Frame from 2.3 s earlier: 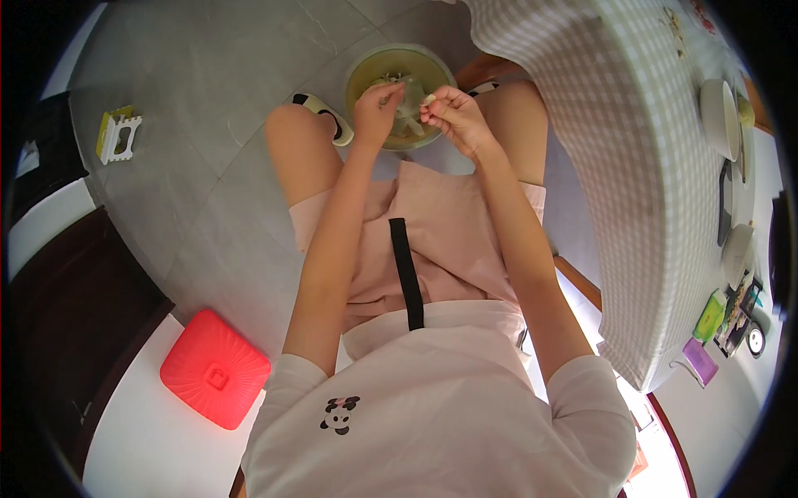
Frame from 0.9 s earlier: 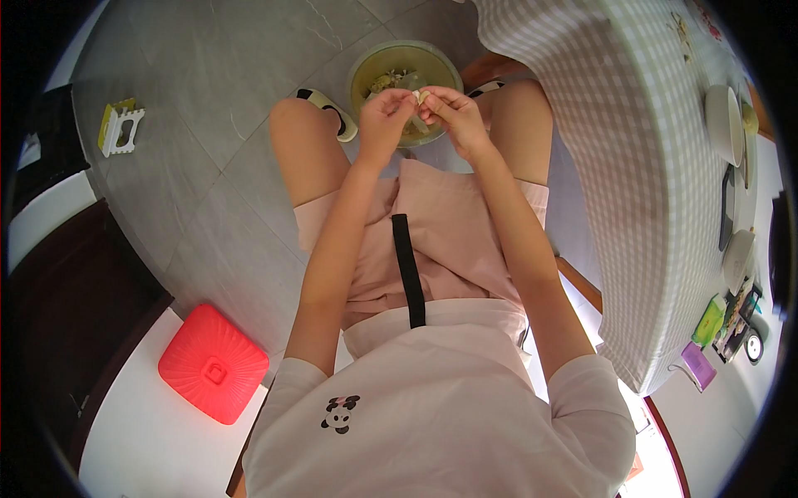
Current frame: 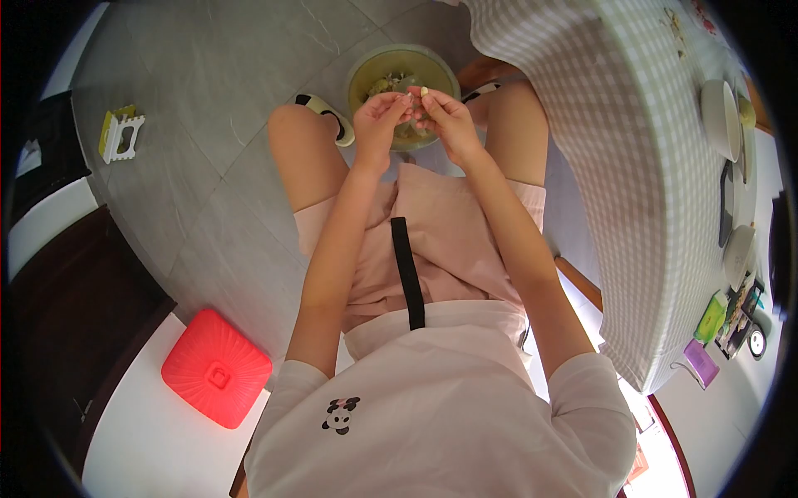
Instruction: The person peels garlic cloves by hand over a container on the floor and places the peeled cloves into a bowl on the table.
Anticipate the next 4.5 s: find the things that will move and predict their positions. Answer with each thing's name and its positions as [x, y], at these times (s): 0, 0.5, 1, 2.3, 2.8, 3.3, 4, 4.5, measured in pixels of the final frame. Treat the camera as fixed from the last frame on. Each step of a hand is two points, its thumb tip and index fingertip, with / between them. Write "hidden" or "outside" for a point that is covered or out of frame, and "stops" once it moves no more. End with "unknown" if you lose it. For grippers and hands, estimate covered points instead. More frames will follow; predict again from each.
pale yellow garlic clove: [424, 92] [450, 97] hidden hidden hidden hidden hidden hidden
small garlic clove with skin: hidden hidden hidden [674, 31] [439, 92] [415, 117] [406, 115] [408, 113]
left hand: [405, 100]/[405, 96] [398, 95]/[400, 87] [393, 91]/[395, 87] [391, 112]/[396, 111] [388, 110]/[394, 104] [411, 125]/[414, 117] [403, 115]/[403, 110] [397, 110]/[401, 108]
right hand: [426, 97]/[411, 95] [454, 104]/[438, 110] [752, 144]/[757, 143] [679, 51]/[674, 40] [453, 95]/[434, 92] [422, 124]/[417, 118] [412, 116]/[410, 115] [415, 114]/[408, 112]

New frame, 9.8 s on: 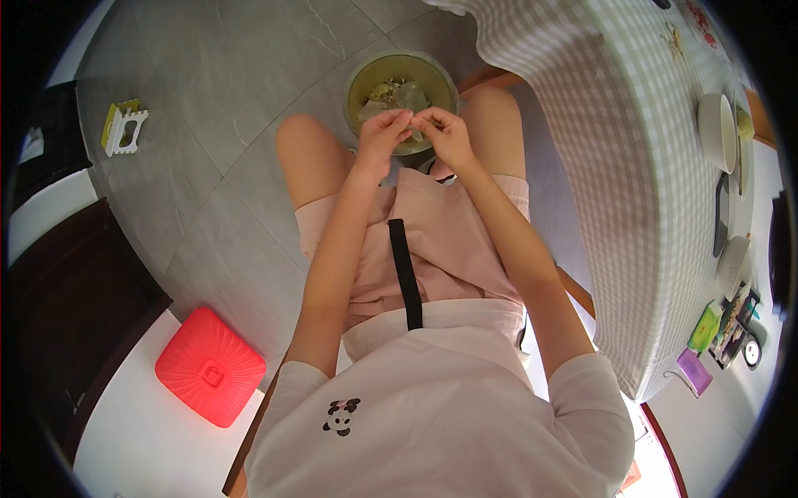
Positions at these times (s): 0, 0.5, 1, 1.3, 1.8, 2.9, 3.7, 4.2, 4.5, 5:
small garlic clove with skin: [414, 118] [415, 108] [405, 103] [399, 105] [407, 101] [405, 93] stops
left hand: [405, 114]/[411, 114] [402, 111]/[408, 108] [389, 111]/[393, 110] [394, 106]/[399, 106] [398, 99]/[404, 101] [396, 95]/[400, 93] [401, 92]/[404, 88] [399, 94]/[402, 93] stops
right hand: [415, 122]/[413, 122] [423, 112]/[418, 112] [409, 101]/[407, 98] [403, 107]/[401, 107] [411, 101]/[409, 105] [409, 95]/[407, 92] [414, 91]/[406, 93] [410, 95]/[406, 92] stops

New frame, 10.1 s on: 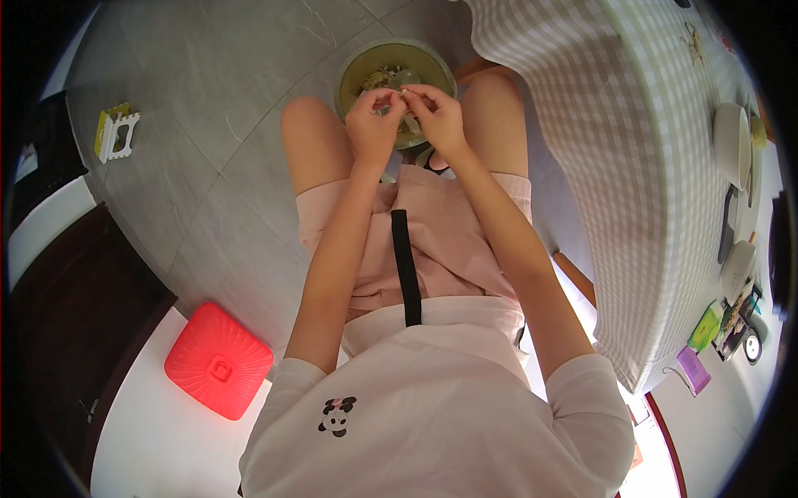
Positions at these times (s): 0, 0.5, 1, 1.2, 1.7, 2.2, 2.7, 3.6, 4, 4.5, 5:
small garlic clove with skin: [401, 92] [409, 88] [416, 89] [416, 93] [411, 91] [406, 108] [398, 113] [398, 120] [398, 116] [402, 117] [415, 108]
left hand: [397, 97]/[393, 94] [384, 89]/[388, 85] [382, 94]/[392, 97] [388, 93]/[398, 94] [407, 100]/[407, 94] [403, 114]/[402, 108] [393, 121]/[392, 116] [392, 123]/[392, 117] [394, 123]/[394, 119] [381, 116]/[381, 115] [380, 95]/[382, 93]
right hand: [408, 97]/[405, 89] [416, 89]/[408, 86] [420, 91]/[414, 89] [422, 93]/[417, 92] [418, 95]/[415, 92] [415, 106]/[411, 101] [407, 116]/[402, 111] [411, 118]/[403, 118] [408, 120]/[398, 111] [411, 120]/[401, 111] [428, 105]/[420, 100]

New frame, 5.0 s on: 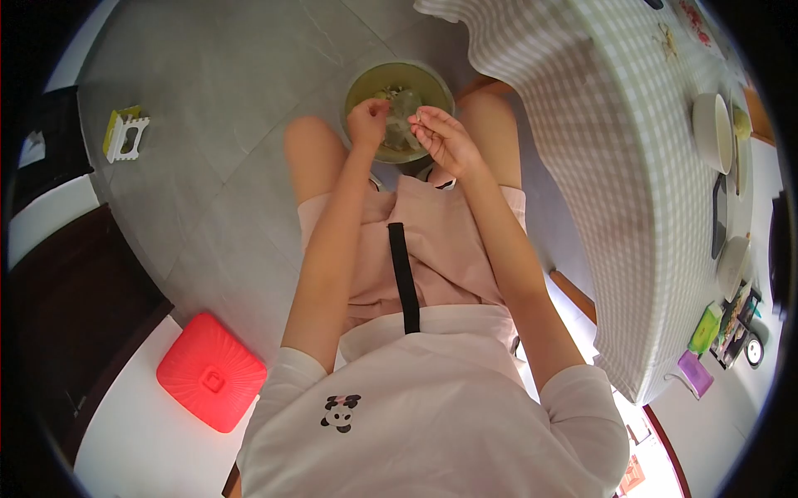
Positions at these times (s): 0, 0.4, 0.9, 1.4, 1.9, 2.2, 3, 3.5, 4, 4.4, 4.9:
left hand: [383, 109]/[385, 108] [404, 116]/[409, 115] [404, 122]/[407, 118] [399, 123]/[401, 120] [403, 120]/[405, 111] [401, 123]/[402, 115] [406, 126]/[406, 119] [403, 123]/[403, 116] stops

